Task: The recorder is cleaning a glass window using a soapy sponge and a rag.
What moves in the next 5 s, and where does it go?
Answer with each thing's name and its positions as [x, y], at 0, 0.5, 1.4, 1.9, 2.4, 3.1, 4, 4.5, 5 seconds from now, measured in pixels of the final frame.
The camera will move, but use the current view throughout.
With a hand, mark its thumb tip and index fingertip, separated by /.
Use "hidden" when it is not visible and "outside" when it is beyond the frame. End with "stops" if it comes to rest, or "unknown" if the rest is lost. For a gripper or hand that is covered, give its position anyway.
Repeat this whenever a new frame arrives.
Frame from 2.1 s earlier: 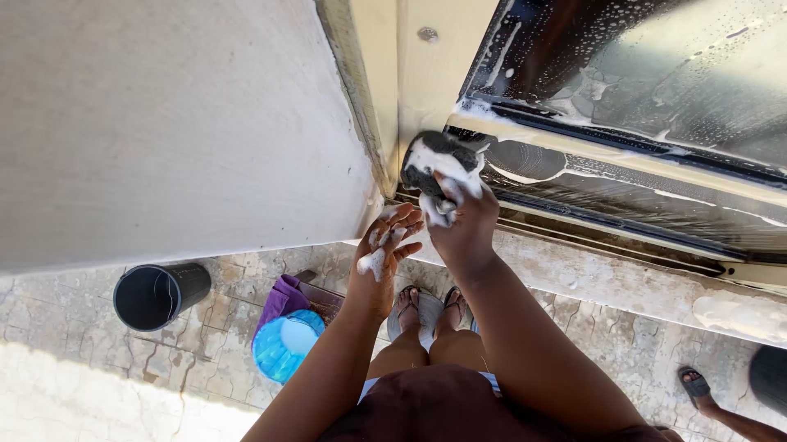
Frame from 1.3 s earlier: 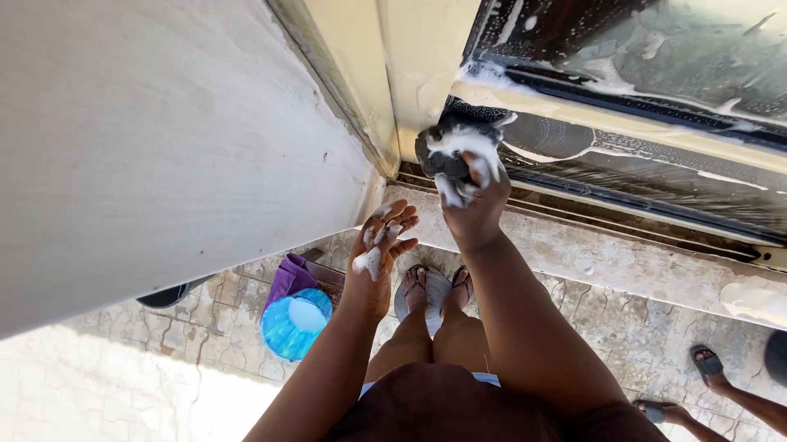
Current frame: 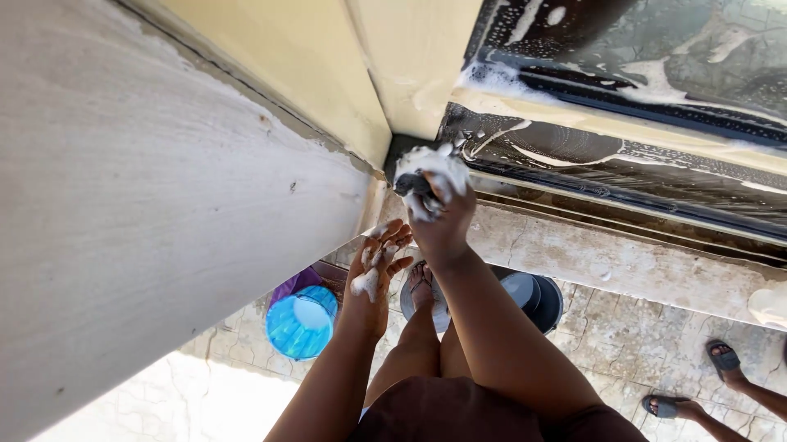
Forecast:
dark soapy sponge: [427, 174] [425, 163] [546, 184] [512, 173] [498, 174] [551, 210] outside outside outside
left hand: [391, 246]/[398, 224] [390, 244]/[395, 223] [420, 233]/[431, 207] [433, 220]/[445, 193] [444, 221]/[452, 189] [490, 221]/[499, 187] [551, 240]/[562, 216] [513, 225]/[519, 210] [519, 232]/[529, 221]
right hand: [413, 188]/[423, 173] [422, 181]/[428, 162] [526, 178]/[549, 161] [498, 173]/[509, 165] [493, 192]/[506, 179] [541, 228]/[564, 216] [752, 245]/outside outside [785, 292]/outside

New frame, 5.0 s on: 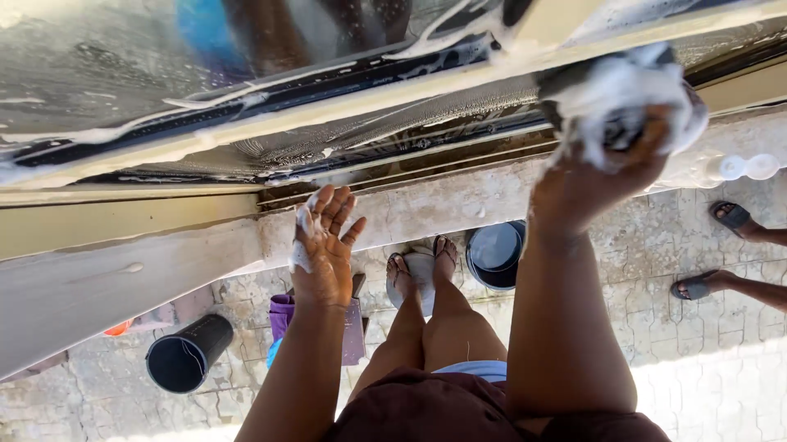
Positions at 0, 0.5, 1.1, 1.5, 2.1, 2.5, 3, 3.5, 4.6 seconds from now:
dark soapy sponge: [621, 108] [607, 113] [405, 161] [460, 165] [654, 110] [711, 82] [764, 59] outside [595, 117]
left hand: [301, 212]/[331, 188] [294, 210]/[329, 187] [298, 224]/[330, 199] [314, 224]/[342, 199] [474, 155]/[495, 141] [506, 162]/[519, 153] [509, 160]/[525, 150] [511, 157]/[530, 149] [531, 166]/[546, 162]
right hand: [552, 129]/[625, 121] [556, 124]/[628, 133] [391, 173]/[403, 152] [432, 181]/[491, 162] [654, 155]/[704, 124] [672, 90]/[759, 93] [740, 83]/outside outside [573, 135]/[568, 153]

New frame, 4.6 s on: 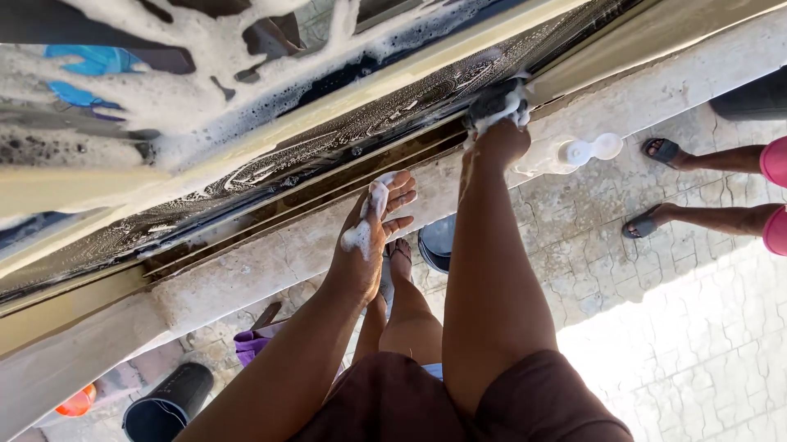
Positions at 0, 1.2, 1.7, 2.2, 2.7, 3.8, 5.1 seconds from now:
dark soapy sponge: [497, 109] [337, 171] [273, 205] [281, 194] [311, 181] [448, 131] [362, 171]
left hand: [373, 189]/[405, 177] [239, 219]/[281, 197] [154, 269]/[202, 239] [146, 273]/[191, 244] [236, 236]/[253, 210] [296, 233]/[291, 203] [242, 265]/[246, 245]
right hand: [479, 131]/[479, 148] [337, 182]/[341, 167] [280, 211]/[275, 184] [283, 191]/[287, 181] [306, 181]/[309, 171] [425, 121]/[436, 121] [357, 181]/[357, 165]

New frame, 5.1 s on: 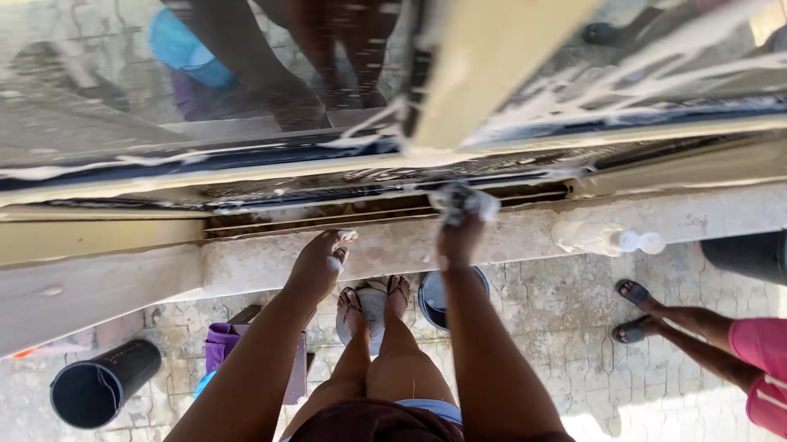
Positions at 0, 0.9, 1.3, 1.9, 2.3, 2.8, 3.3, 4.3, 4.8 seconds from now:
dark soapy sponge: [462, 203] [293, 192] [397, 182] [350, 185] [249, 201] [223, 205] [217, 206] [226, 211] [253, 207]
left hand: [345, 249]/[351, 232] [247, 269]/[246, 259] [233, 265]/[234, 249] [233, 269]/[236, 251] [208, 280]/[210, 262] [199, 284]/[202, 267] [195, 286]/[199, 267] [194, 288]/[199, 269] [200, 290]/[205, 272]
right hand: [455, 210]/[459, 196] [290, 193]/[297, 172] [380, 166]/[393, 164] [333, 191]/[351, 175] [256, 213]/[253, 198] [223, 214]/[221, 199] [219, 211]/[218, 200] [233, 223]/[229, 211] [249, 215]/[247, 202]

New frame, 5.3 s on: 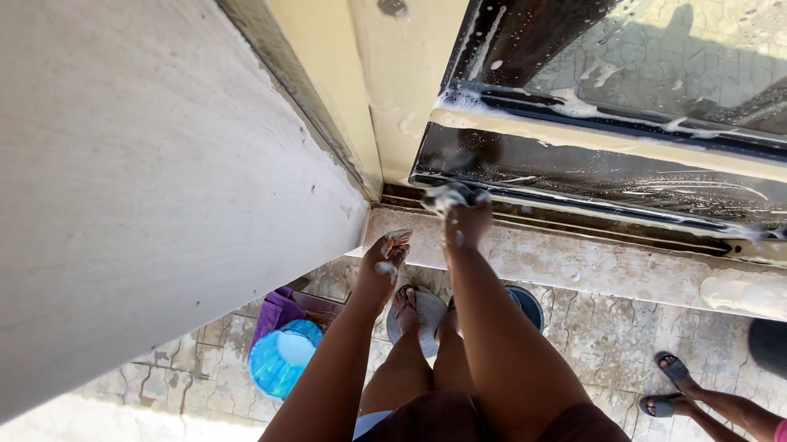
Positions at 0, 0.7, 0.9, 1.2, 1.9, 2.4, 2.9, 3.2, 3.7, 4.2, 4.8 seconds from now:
dark soapy sponge: [455, 198] [412, 192] [439, 198] [413, 190] [442, 244] [427, 202] [431, 183] [413, 185] [409, 190] [456, 151] [422, 159]
left hand: [405, 253]/[410, 236] [405, 206]/[390, 198] [432, 212]/[418, 190] [408, 207]/[397, 196] [423, 241]/[423, 227] [382, 260]/[388, 242] [376, 254]/[390, 238] [373, 263]/[387, 239] [358, 273]/[376, 235] [357, 276]/[379, 239] [363, 271]/[386, 234]
right hand: [451, 200]/[458, 191] [440, 242]/[445, 210] [459, 260]/[461, 236] [485, 262]/[482, 242] [468, 237]/[471, 228] [432, 212]/[435, 203] [411, 195]/[433, 171] [403, 198]/[412, 180] [405, 199]/[404, 169] [440, 169]/[454, 132] [413, 185]/[420, 144]

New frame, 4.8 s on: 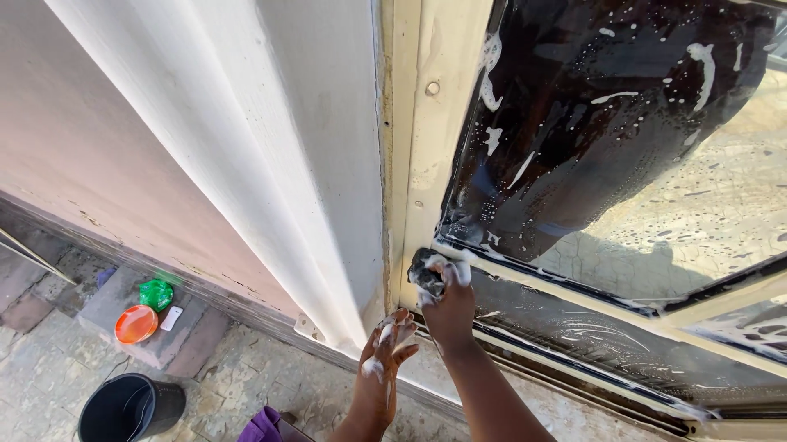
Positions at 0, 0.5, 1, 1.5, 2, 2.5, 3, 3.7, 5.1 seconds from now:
dark soapy sponge: [434, 273] [430, 253] [426, 322] [463, 336] [623, 366] [690, 404] outside outside outside
left hand: [385, 331]/[402, 317] [386, 336]/[399, 314] [380, 352]/[388, 336] [403, 345]/[408, 332] [409, 344]/[419, 334] [419, 343]/[427, 338] [432, 369]/[437, 366] [456, 380]/[464, 380] [417, 375]/[425, 354]
right hand: [426, 287]/[435, 264] [419, 272]/[429, 245] [417, 322]/[419, 309] [454, 332]/[464, 324] [595, 361]/[607, 353] [681, 397]/[701, 397] outside outside outside

